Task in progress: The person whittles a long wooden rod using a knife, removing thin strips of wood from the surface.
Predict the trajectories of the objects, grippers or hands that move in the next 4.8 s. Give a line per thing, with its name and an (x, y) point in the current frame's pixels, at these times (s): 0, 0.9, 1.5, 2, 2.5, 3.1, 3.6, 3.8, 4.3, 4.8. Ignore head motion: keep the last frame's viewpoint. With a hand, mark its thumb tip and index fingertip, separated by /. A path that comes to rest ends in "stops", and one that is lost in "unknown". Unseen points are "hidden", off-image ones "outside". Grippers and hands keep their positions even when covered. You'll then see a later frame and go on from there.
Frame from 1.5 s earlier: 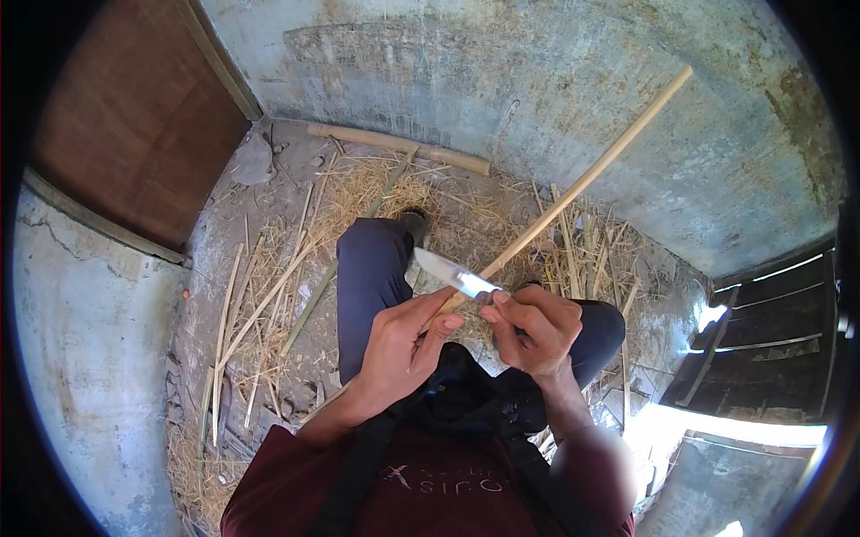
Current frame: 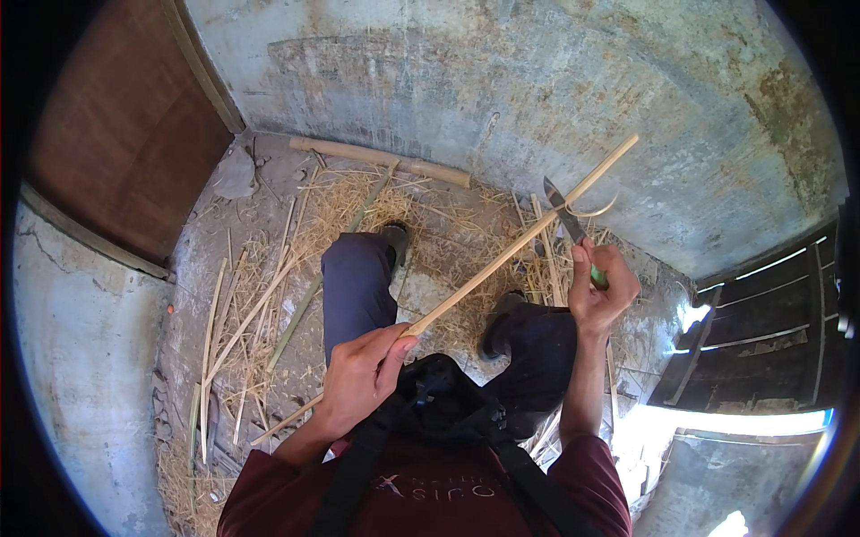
long pale wooden rod: (497, 262) (453, 254) (513, 231) (524, 228) (519, 210) (506, 205) (515, 199) stops
knife with green handle: (574, 230) (620, 225) (453, 296) (448, 314) (458, 320) (446, 329) (439, 330) stops
left hand: (408, 339)/(406, 327) (383, 336)/(393, 341) (439, 329)/(449, 334) (441, 331)/(457, 341) (436, 323)/(445, 346) (442, 340)/(460, 342) (444, 337)/(458, 340) (442, 335)/(455, 347) stops
right hand: (574, 243)/(584, 257) (607, 214)/(613, 223) (461, 319)/(481, 309) (451, 338)/(477, 326) (462, 340)/(490, 326) (450, 351)/(470, 337) (446, 358)/(474, 340) stops

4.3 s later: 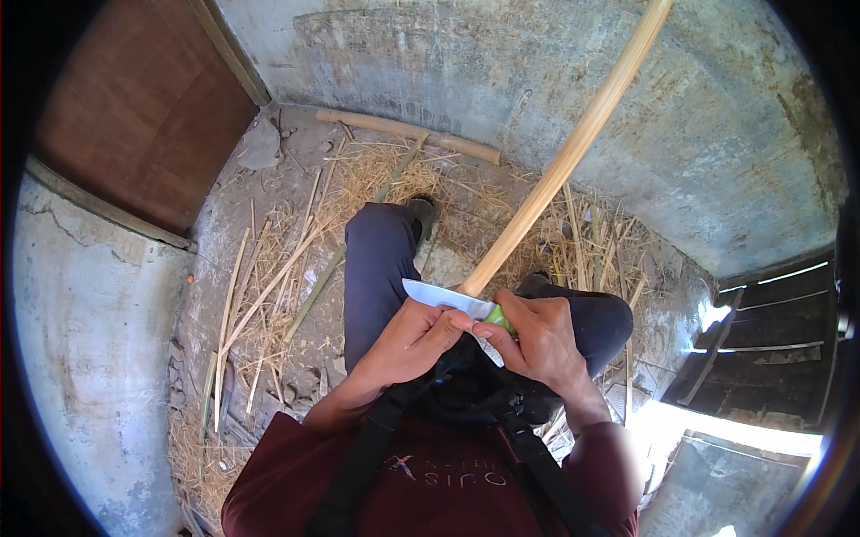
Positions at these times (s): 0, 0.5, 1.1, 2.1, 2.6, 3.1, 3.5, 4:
long pale wooden rod: (558, 170) (557, 171) (558, 169) (560, 173) (562, 172) (552, 190) (545, 168) (562, 174)
knife with green handle: (462, 302) (462, 299) (464, 298) (462, 299) (462, 300) (523, 243) (473, 280) (475, 284)
left hand: (466, 313)/(480, 321) (466, 311)/(480, 323) (469, 306)/(488, 326) (465, 306)/(490, 328) (473, 319)/(489, 322) (473, 326)/(461, 340) (479, 323)/(469, 326) (487, 334)/(480, 317)
right hand: (469, 333)/(502, 316) (468, 331)/(502, 313) (466, 322)/(505, 311) (464, 319)/(504, 308) (468, 315)/(510, 306) (513, 267)/(552, 276) (476, 296)/(517, 294) (476, 301)/(522, 294)

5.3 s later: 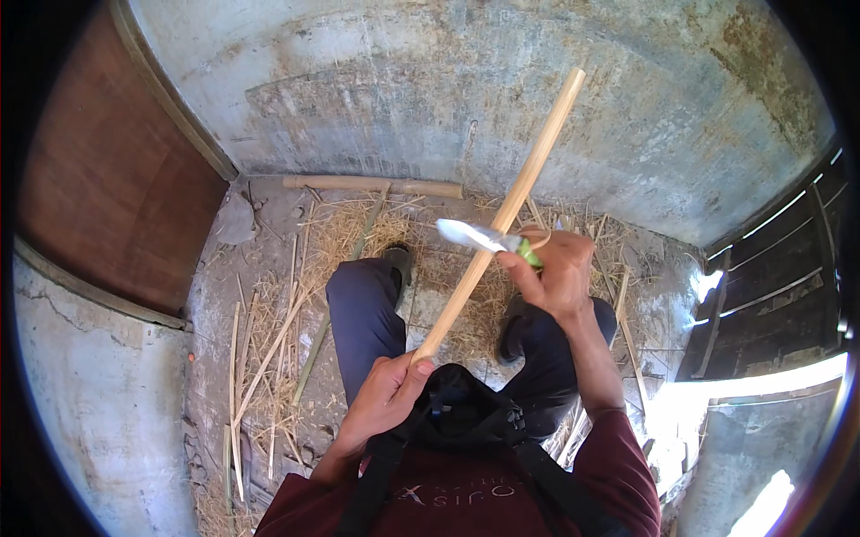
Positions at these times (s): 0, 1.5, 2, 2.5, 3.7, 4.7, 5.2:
long pale wooden rod: (505, 217) (449, 248) (395, 242) (456, 244) (515, 201) (511, 212) (485, 243)
knife with green handle: (489, 240) (510, 139) (520, 168) (529, 200) (458, 296) (476, 264) (554, 193)
left hand: (431, 362)/(423, 379) (399, 356)/(396, 376) (363, 348)/(364, 371) (392, 348)/(400, 365) (436, 337)/(443, 334) (422, 348)/(427, 354) (407, 366)/(413, 371)
right hand: (502, 249)/(524, 247) (506, 146)/(524, 159) (561, 199)/(582, 211) (528, 212)/(538, 224) (458, 314)/(494, 309) (478, 283)/(514, 278) (561, 207)/(567, 227)

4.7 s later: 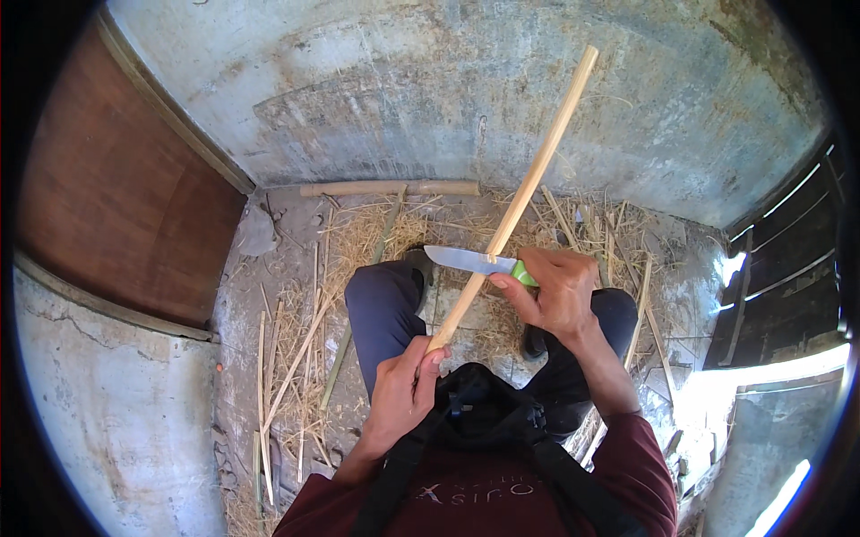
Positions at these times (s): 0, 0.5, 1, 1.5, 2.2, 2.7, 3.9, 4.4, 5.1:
long pale wooden rod: (517, 207) (495, 241) (505, 196) (515, 214) (517, 218) (495, 235) (485, 243) (475, 243) (410, 253)
knife with green handle: (484, 263) (561, 184) (448, 319) (489, 271) (486, 271) (508, 218) (512, 184) (523, 136) (572, 135)
left hand: (436, 350)/(441, 355) (423, 368)/(430, 373) (438, 344)/(449, 353) (444, 360)/(447, 367) (437, 372)/(439, 378) (426, 379)/(428, 385) (415, 380)/(415, 389) (408, 381)/(407, 392) (377, 375)/(382, 385)
right hand: (487, 282)/(524, 274) (568, 198)/(577, 218) (458, 328)/(492, 322) (489, 291)/(524, 290) (490, 287)/(524, 282) (508, 240)/(539, 248) (514, 193)/(540, 207) (526, 147)/(549, 162) (575, 137)/(591, 161)

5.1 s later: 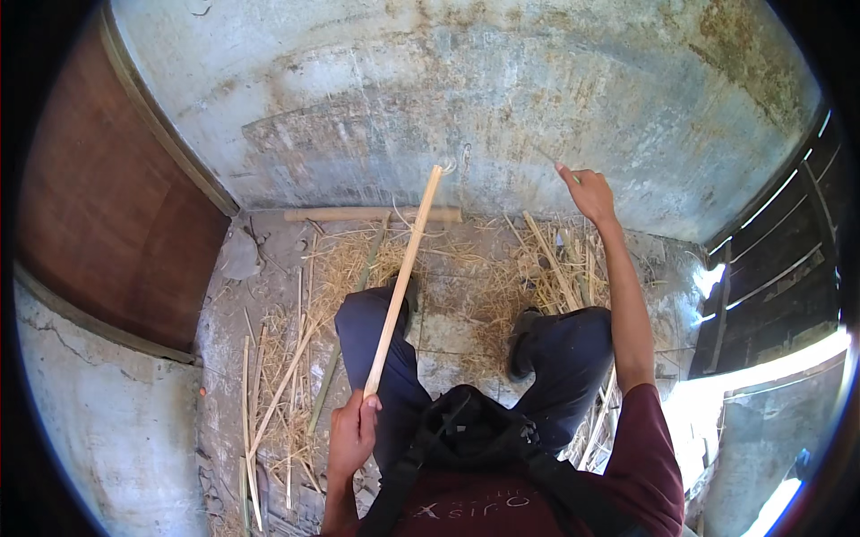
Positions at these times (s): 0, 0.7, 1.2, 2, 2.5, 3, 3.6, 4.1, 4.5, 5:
long pale wooden rod: (403, 279) (483, 227) (503, 219) (511, 235) (506, 226) (517, 224) (519, 225) (507, 238) (489, 254) (471, 276)
knife with green handle: (556, 164) (457, 310) (450, 327) (457, 321) (466, 311) (446, 337) (467, 315) (498, 276) (515, 245) (547, 174)
left hand: (372, 399)/(377, 409) (420, 352)/(439, 351) (444, 350)/(451, 345) (442, 353)/(438, 339) (440, 359)/(435, 344) (447, 363)/(445, 346) (444, 366)/(439, 347) (433, 375)/(427, 357) (419, 383)/(413, 366) (408, 401)/(401, 387)
right hand: (560, 166)/(574, 188) (466, 322)/(491, 317) (457, 342)/(484, 331) (462, 335)/(495, 329) (472, 324)/(502, 320) (452, 351)/(486, 341) (468, 331)/(501, 320) (495, 294)/(526, 296) (516, 255)/(541, 266) (545, 188)/(560, 208)

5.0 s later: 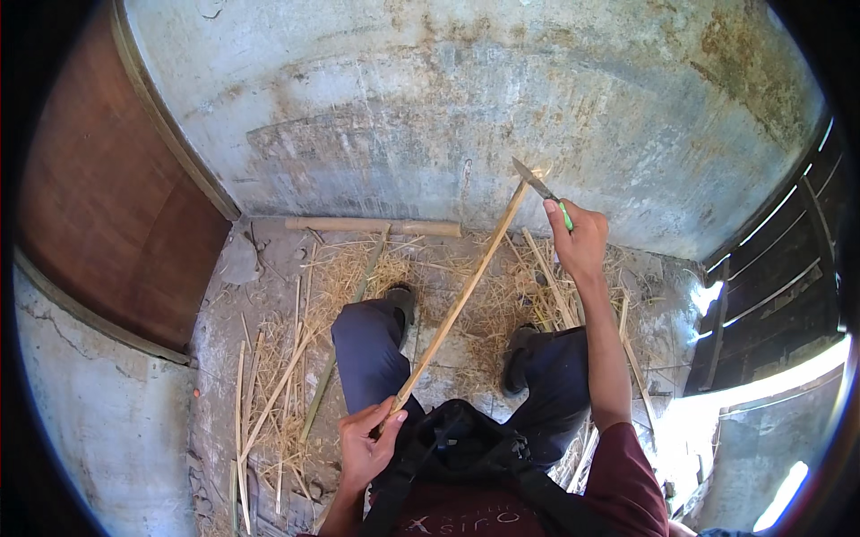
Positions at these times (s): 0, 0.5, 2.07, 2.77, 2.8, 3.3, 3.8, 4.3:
long pale wooden rod: (466, 291) (455, 278) (499, 247) (501, 257) (503, 257) (502, 244) (499, 253) (474, 261)
knife with green handle: (544, 192) (543, 200) (440, 357) (491, 297) (500, 289) (443, 359) (468, 323) (446, 321)
left hand: (400, 413)/(394, 398) (395, 409)/(404, 403) (441, 376)/(447, 375) (440, 386)/(440, 392) (439, 388)/(440, 394) (439, 379)/(443, 389) (434, 390)/(436, 397) (418, 397)/(418, 405)
right hand: (542, 206)/(556, 226) (552, 204)/(567, 229) (443, 369)/(476, 361) (486, 318)/(513, 320) (491, 311)/(518, 315) (450, 371)/(483, 363) (474, 332)/(506, 332) (456, 329)/(483, 325)

